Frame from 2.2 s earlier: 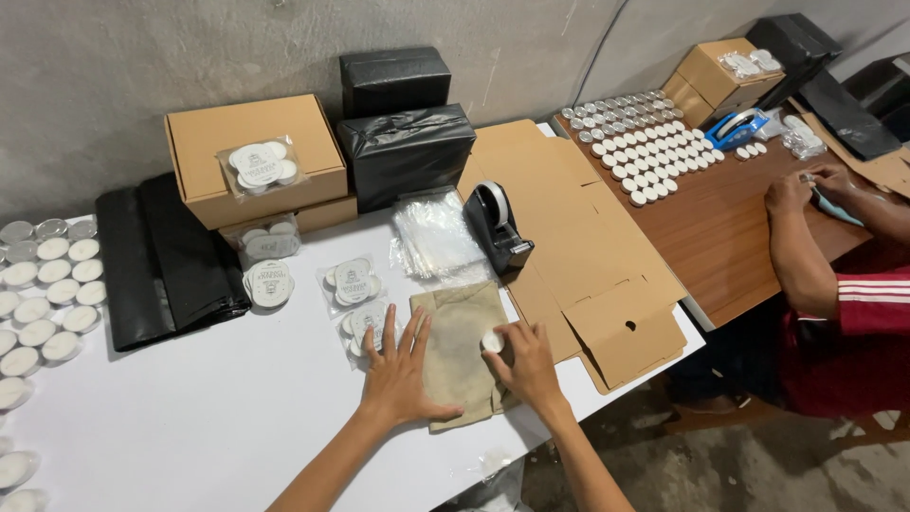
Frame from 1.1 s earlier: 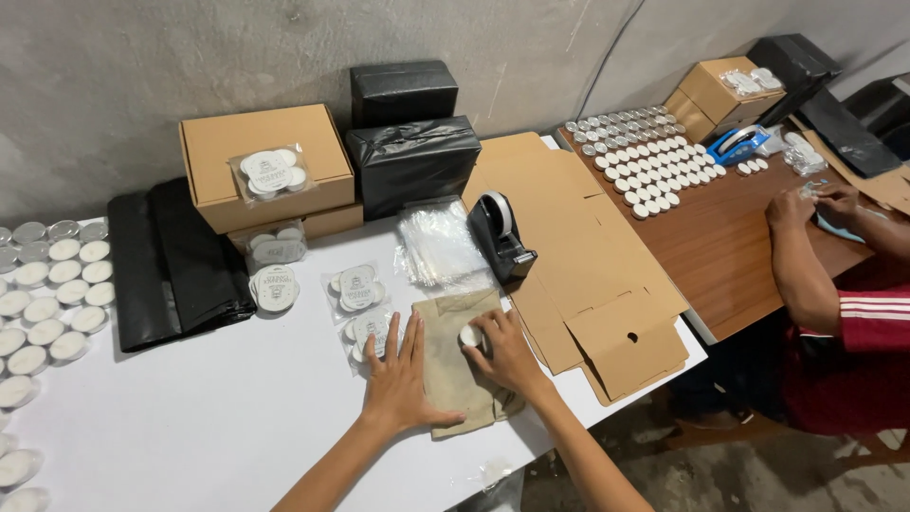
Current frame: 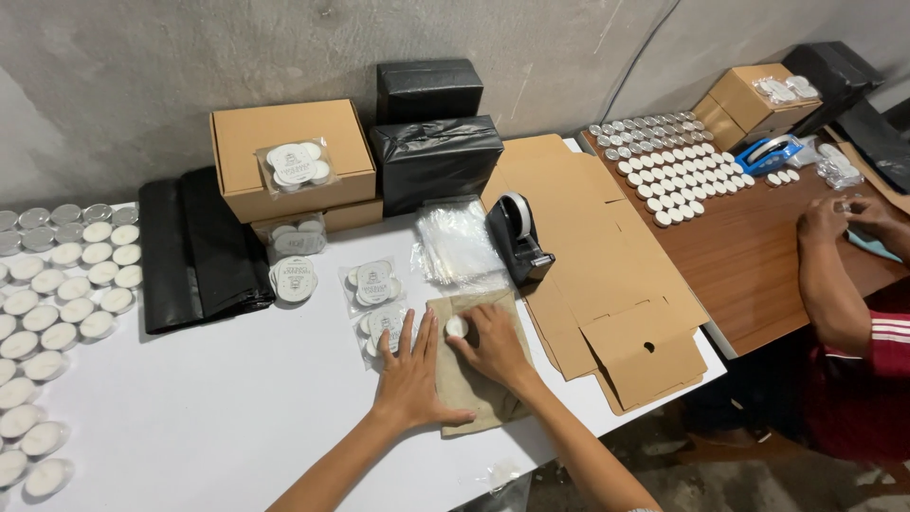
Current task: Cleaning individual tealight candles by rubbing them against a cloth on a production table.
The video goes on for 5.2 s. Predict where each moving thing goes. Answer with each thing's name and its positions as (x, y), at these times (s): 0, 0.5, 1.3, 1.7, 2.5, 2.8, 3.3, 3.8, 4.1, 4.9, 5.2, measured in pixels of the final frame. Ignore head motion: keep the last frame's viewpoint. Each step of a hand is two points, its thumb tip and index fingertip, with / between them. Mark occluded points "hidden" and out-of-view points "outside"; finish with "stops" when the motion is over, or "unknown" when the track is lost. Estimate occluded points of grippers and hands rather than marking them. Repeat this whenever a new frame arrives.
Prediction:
white tealight candle: (456, 327) (453, 325) (473, 367) (488, 355) (487, 355) (488, 355) (487, 353) (492, 339) (508, 360) (474, 382) (462, 382)
clear labelled packet of tealights: (381, 331) (381, 331) (381, 331) (381, 331) (391, 337) (374, 279) stops
left hand: (475, 418)/(437, 320) (474, 417)/(435, 320) (475, 419)/(436, 321) (464, 387)/(429, 311) (406, 356)/(385, 308) (385, 301)/(371, 258) (461, 395)/(447, 313) (464, 411)/(443, 318) (457, 426)/(440, 313) (455, 428)/(436, 314) (457, 427)/(439, 330)
right hand: (448, 337)/(460, 318) (445, 335)/(457, 315) (468, 380)/(476, 355) (481, 367)/(489, 347) (480, 366)/(489, 346) (480, 366)/(490, 346) (485, 364)/(490, 342) (488, 347)/(500, 331) (500, 370)/(519, 361) (468, 397)/(482, 371) (457, 393)/(467, 376)

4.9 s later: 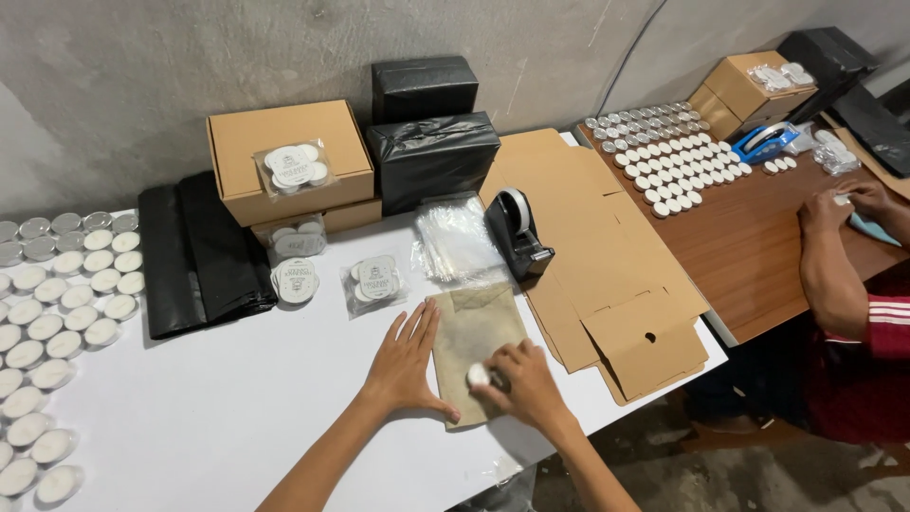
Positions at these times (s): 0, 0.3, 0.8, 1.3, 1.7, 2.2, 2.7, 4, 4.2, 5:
white tealight candle: (478, 375) (466, 376) (477, 333) (478, 315) (462, 323) (482, 313) (480, 327) (508, 360) (493, 361) (479, 354)
right hand: (472, 391)/(485, 365) (461, 388)/(471, 370) (468, 344)/(486, 335) (468, 322)/(491, 317) (451, 330)/(475, 332) (472, 317)/(495, 318) (472, 334)/(496, 330) (496, 365)/(520, 367) (484, 370)/(506, 363) (469, 361)/(477, 339)

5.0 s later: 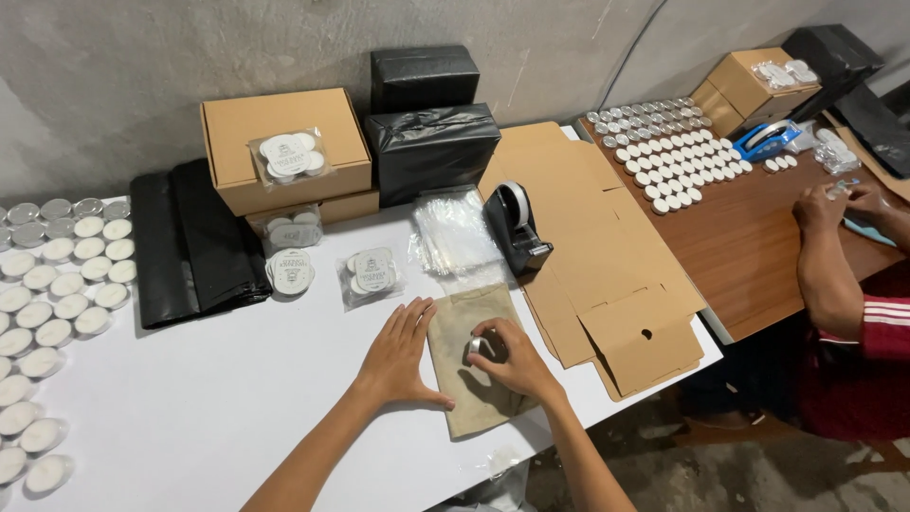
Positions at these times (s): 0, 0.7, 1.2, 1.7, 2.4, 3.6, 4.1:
white tealight candle: (476, 348) (479, 343) (476, 337) (484, 340) (484, 335) (470, 328) (483, 324)
right hand: (466, 355)/(475, 334) (469, 352)/(476, 338) (471, 347)/(475, 322) (475, 343)/(473, 330) (474, 346)/(476, 328) (459, 336)/(476, 327) (473, 331)/(490, 324)

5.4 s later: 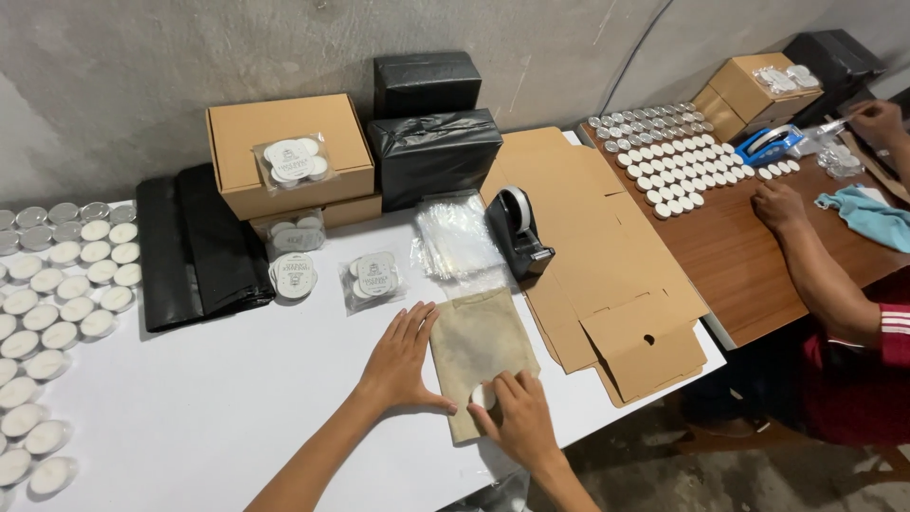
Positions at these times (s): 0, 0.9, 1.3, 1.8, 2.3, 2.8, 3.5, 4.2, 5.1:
white tealight candle: (482, 395) (481, 371) (491, 335) (462, 346) (476, 329) (478, 329) (488, 324) (475, 378) (499, 359)
right hand: (468, 407)/(490, 395) (467, 378)/(492, 375) (482, 340)/(500, 335) (451, 354)/(469, 344) (465, 333)/(484, 328) (468, 334)/(488, 328) (477, 330)/(495, 327) (462, 389)/(483, 380) (488, 368)/(506, 360)

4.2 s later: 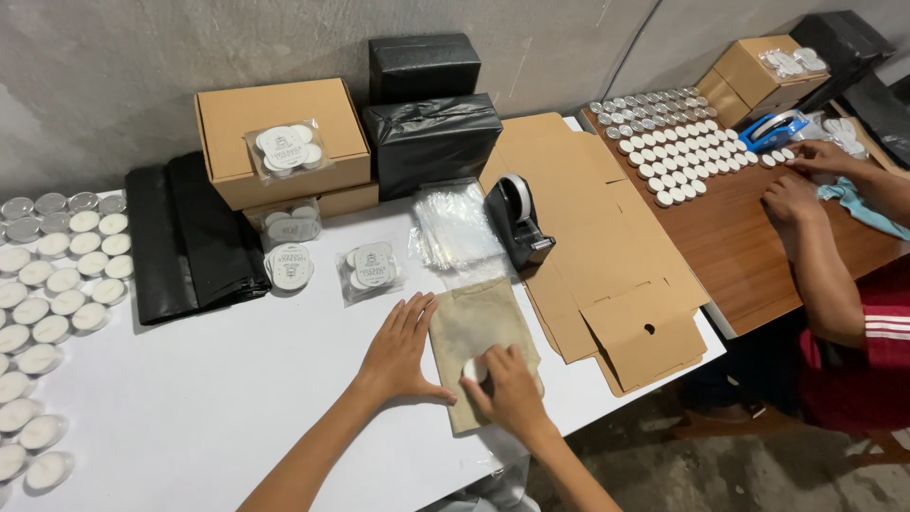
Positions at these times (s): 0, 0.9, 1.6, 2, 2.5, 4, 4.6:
white tealight candle: (475, 370) (499, 351) (479, 308) (467, 318) (480, 312) (488, 329) (480, 310)
right hand: (462, 380)/(482, 372) (488, 360)/(506, 352) (471, 316)/(487, 310) (458, 324)/(472, 315) (470, 319)/(485, 311) (483, 336)/(490, 319) (475, 315)/(483, 303)

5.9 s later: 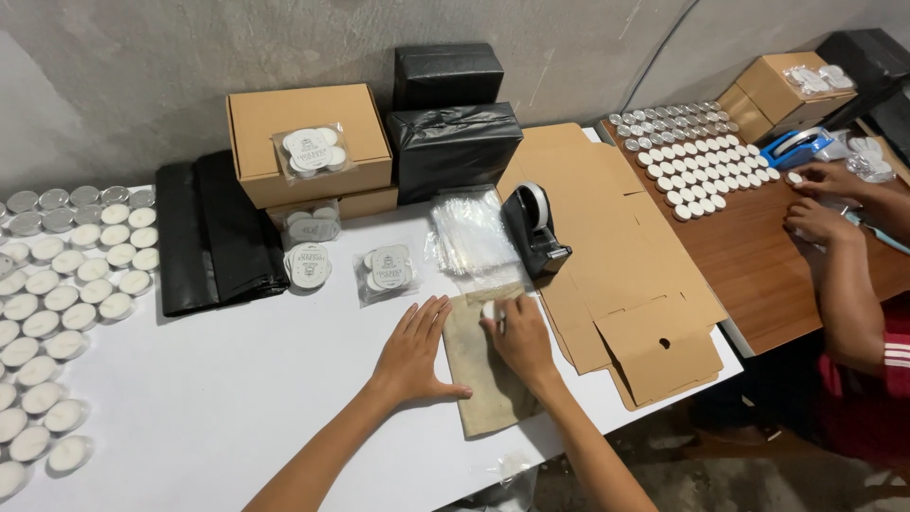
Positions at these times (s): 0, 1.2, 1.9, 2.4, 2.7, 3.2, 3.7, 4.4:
white tealight candle: (492, 310) (516, 345) (486, 353) (500, 358) (503, 371) (521, 368) (504, 331) (495, 311)
right hand: (485, 320)/(501, 311) (506, 354)/(530, 349) (477, 363)/(497, 350) (492, 366)/(509, 356) (492, 385)/(511, 368) (510, 377)/(528, 368) (497, 341)/(514, 329) (488, 321)/(498, 304)

